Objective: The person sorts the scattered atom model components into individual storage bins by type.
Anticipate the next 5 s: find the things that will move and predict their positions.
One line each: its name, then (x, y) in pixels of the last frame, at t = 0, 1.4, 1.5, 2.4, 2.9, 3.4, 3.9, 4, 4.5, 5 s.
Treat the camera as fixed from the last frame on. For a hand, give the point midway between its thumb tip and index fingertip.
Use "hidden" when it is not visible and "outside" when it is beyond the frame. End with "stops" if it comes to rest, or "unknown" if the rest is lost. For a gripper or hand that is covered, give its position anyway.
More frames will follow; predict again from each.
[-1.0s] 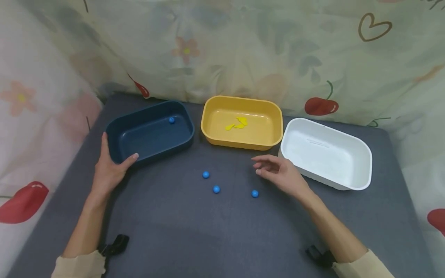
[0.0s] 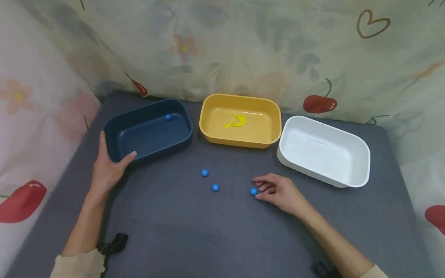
small blue ball: (253, 192) (244, 183) (242, 181) (220, 159) (208, 144) (190, 133) (176, 125) (173, 122) (162, 119) (153, 123)
right hand: (253, 187) (240, 183) (239, 181) (218, 161) (204, 146) (188, 135) (175, 127) (173, 125) (162, 121) (155, 126)

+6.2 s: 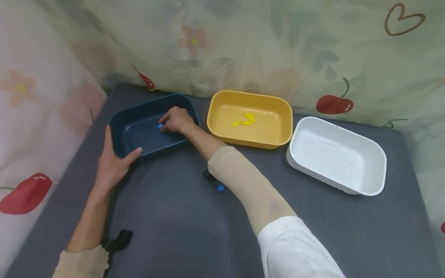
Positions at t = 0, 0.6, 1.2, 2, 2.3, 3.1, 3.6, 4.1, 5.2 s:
small blue ball: (161, 127) (129, 128) stops
small blue ball: (221, 188) (221, 188) (221, 188) (221, 188) (221, 188) (221, 188) (219, 190) (220, 193) (213, 183)
right hand: (162, 126) (165, 118) (173, 113) (204, 137) (212, 149) (222, 180) (218, 191) (217, 192) (211, 183)

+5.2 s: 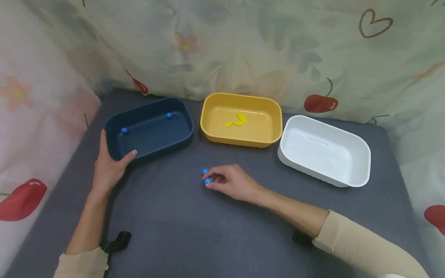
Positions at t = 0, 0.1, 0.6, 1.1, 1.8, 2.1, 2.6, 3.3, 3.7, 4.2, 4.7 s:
small blue ball: (208, 181) (206, 178) (197, 162) (189, 148) (175, 125) (169, 120) (156, 118) (149, 120) (149, 122) (150, 125) (147, 136)
right hand: (206, 182) (204, 179) (195, 164) (188, 151) (174, 128) (169, 124) (159, 124) (152, 125) (150, 128) stops

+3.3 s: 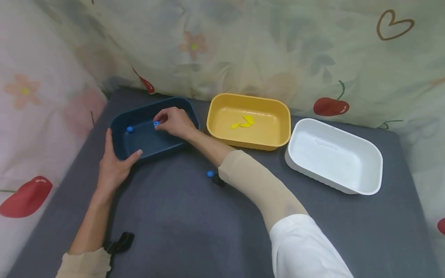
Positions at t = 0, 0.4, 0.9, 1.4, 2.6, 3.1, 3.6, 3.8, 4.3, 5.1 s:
small blue ball: (156, 124) (156, 125) (157, 129) (155, 142) (155, 142) hidden hidden hidden hidden hidden
right hand: (158, 125) (156, 128) (158, 132) (158, 131) (177, 132) (193, 147) (204, 161) (210, 165) (211, 171) (207, 174)

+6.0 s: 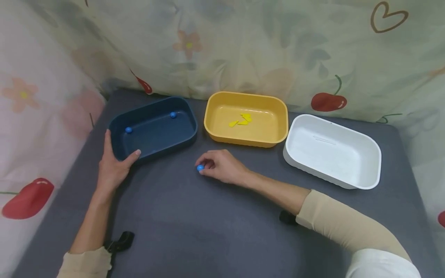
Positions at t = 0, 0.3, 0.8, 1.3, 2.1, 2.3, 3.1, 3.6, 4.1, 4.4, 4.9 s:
small blue ball: (200, 168) (195, 165) (186, 147) (184, 131) (168, 118) (163, 117) (154, 121) (158, 126) (160, 128) (159, 129) (151, 130)
right hand: (200, 168) (195, 164) (185, 147) (182, 132) (168, 121) (163, 120) (156, 124) (160, 128) (160, 129) (160, 128) (160, 115)

